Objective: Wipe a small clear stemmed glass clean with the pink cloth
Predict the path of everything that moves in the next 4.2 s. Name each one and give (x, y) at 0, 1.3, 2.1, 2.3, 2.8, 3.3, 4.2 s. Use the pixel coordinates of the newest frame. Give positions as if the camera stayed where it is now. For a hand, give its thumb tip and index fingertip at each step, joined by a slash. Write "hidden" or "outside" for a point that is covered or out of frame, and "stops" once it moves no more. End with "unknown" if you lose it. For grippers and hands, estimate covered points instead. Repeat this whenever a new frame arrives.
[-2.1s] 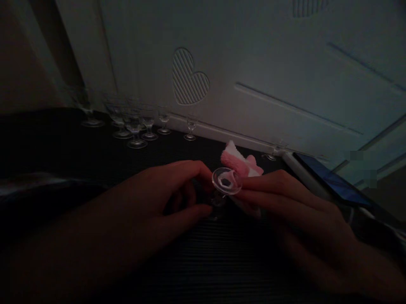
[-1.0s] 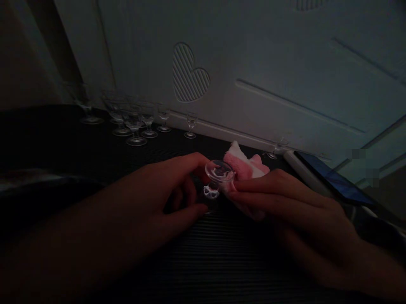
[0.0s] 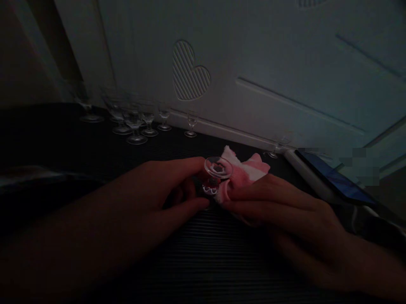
left hand: (214, 192)/(215, 202) (208, 202)/(212, 199) (218, 203)/(224, 186) (228, 201)/(230, 182) (208, 200)/(212, 202) (209, 189)/(211, 198) (214, 203)/(206, 197)
right hand: (258, 232)/(219, 216) (258, 228)/(216, 211) (250, 229)/(217, 216) (252, 226)/(214, 217) (256, 225)/(219, 209) (254, 222)/(216, 210) (254, 221)/(214, 214)

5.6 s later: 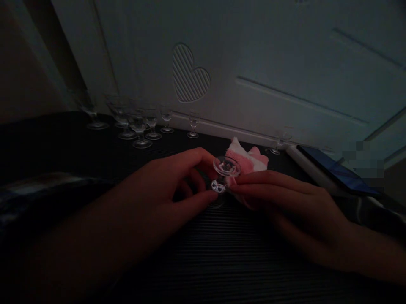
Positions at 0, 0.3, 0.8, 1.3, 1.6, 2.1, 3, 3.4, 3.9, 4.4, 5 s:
small clear stemmed glass: (220, 182) (225, 189) (221, 184) (224, 177) (225, 172) (223, 168) stops
pink and white cloth: (246, 165) (247, 162) (247, 164) (249, 163) (249, 161) (249, 162) (248, 158) stops
left hand: (220, 191)/(218, 187) (213, 191)/(230, 166) (214, 183)/(225, 181) (200, 181)/(225, 177) (193, 186)/(233, 167) (198, 183)/(234, 161) (197, 184)/(237, 162) (198, 185)/(240, 159) (200, 185)/(239, 162) (224, 190)/(239, 152) (206, 189)/(238, 157)
right hand: (261, 208)/(221, 197) (259, 207)/(224, 196) (260, 209)/(224, 197) (260, 200)/(227, 191) (263, 197)/(230, 190) (258, 197)/(226, 191) (258, 197)/(224, 182) (259, 197)/(224, 190) (258, 195)/(223, 181) (258, 196)/(223, 181) (257, 197)/(223, 185)

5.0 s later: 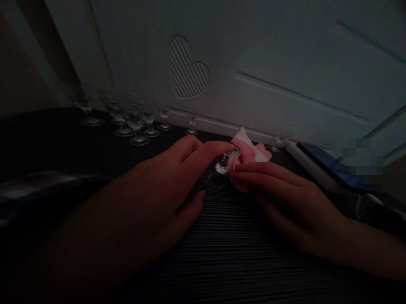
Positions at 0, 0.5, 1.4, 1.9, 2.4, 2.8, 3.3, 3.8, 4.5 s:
left hand: (205, 187)/(238, 154) (206, 189)/(238, 156) (211, 187)/(237, 151) (200, 183)/(238, 158) (201, 184)/(234, 156) (220, 189)/(233, 148) (201, 182)/(235, 158) (218, 191)/(234, 151) (214, 186)/(233, 154)
right hand: (257, 195)/(222, 182) (257, 195)/(221, 181) (256, 195)/(225, 183) (255, 196)/(218, 185) (257, 196)/(219, 180) (258, 197)/(225, 190) (257, 197)/(224, 184) (258, 195)/(225, 182) (259, 195)/(226, 181)

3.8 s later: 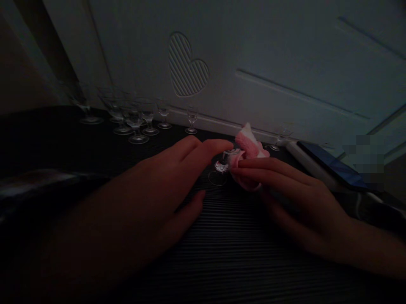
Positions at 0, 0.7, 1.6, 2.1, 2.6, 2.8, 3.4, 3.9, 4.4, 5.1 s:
small clear stemmed glass: (222, 165) (223, 165) (217, 172) (214, 177) (215, 185) (213, 186) (210, 171) (216, 162) (218, 162) (218, 171)
pink and white cloth: (248, 152) (249, 152) (245, 156) (243, 158) (244, 158) (245, 159) (246, 155) (247, 155) (250, 159) (251, 166)
left hand: (218, 190)/(234, 149) (214, 185)/(233, 153) (199, 171)/(216, 167) (210, 165)/(222, 167) (222, 170)/(225, 153) (208, 167)/(231, 168) (196, 163)/(207, 174) (190, 165)/(188, 178) (194, 160)/(201, 171) (212, 165)/(221, 170)
right hand: (259, 193)/(225, 180) (259, 193)/(226, 179) (260, 199)/(222, 189) (261, 202)/(219, 195) (261, 204)/(218, 196) (262, 204)/(219, 197) (258, 197)/(223, 183) (267, 187)/(234, 173) (272, 196)/(237, 178) (276, 206)/(255, 185)

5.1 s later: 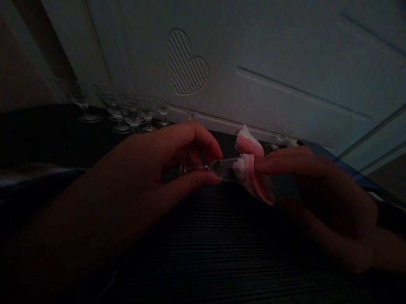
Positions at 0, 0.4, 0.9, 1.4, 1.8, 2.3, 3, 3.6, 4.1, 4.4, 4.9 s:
small clear stemmed glass: (218, 169) (219, 167) (220, 169) (222, 174) (221, 171) (222, 173) (230, 189) (227, 196) (232, 198) (233, 201) (230, 204)
pink and white cloth: (251, 163) (252, 164) (251, 165) (252, 170) (249, 173) (248, 181) (257, 194) (254, 202) (260, 207) (264, 206) (263, 207)
left hand: (211, 163)/(221, 168) (211, 159)/(223, 173) (216, 165)/(228, 173) (213, 166)/(226, 180) (214, 162)/(224, 170) (216, 161)/(226, 175) (219, 189)/(230, 193) (236, 192)/(240, 183) (245, 203)/(236, 218) (264, 214)/(257, 194) (240, 217)/(232, 225)
right hand: (277, 204)/(255, 181) (263, 199)/(237, 186) (264, 191)/(238, 190) (257, 188)/(257, 187) (259, 191)/(239, 193) (258, 202)/(232, 197) (260, 212)/(248, 209) (260, 211)/(240, 209) (263, 224)/(242, 211) (260, 219)/(246, 208) (260, 220)/(243, 212)

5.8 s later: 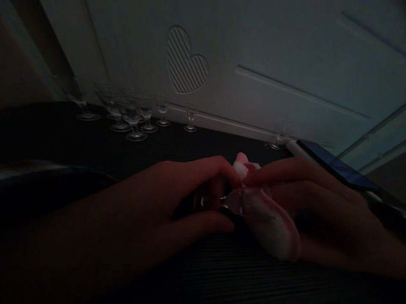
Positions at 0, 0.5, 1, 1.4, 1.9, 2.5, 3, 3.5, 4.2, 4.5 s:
small clear stemmed glass: (232, 202) (241, 174) (237, 164) (237, 164) (240, 166) stops
pink and white cloth: (266, 213) (274, 193) (267, 185) (267, 186) (271, 186) (273, 188) stops
left hand: (237, 214)/(235, 216) (236, 201)/(240, 192) (219, 178)/(228, 182) (226, 153)/(222, 163) (226, 180)/(222, 182) (222, 177)/(225, 166) (224, 174)/(208, 192) (218, 168)/(214, 185) (223, 173)/(215, 183) (222, 155)/(230, 159)
right hand: (258, 232)/(245, 207) (254, 213)/(265, 188) (242, 190)/(255, 177) (241, 192)/(256, 179) (244, 192)/(264, 181) (247, 192)/(266, 182) (242, 198)/(270, 184) (241, 198)/(269, 184) (241, 197)/(264, 180) (250, 191)/(269, 181)

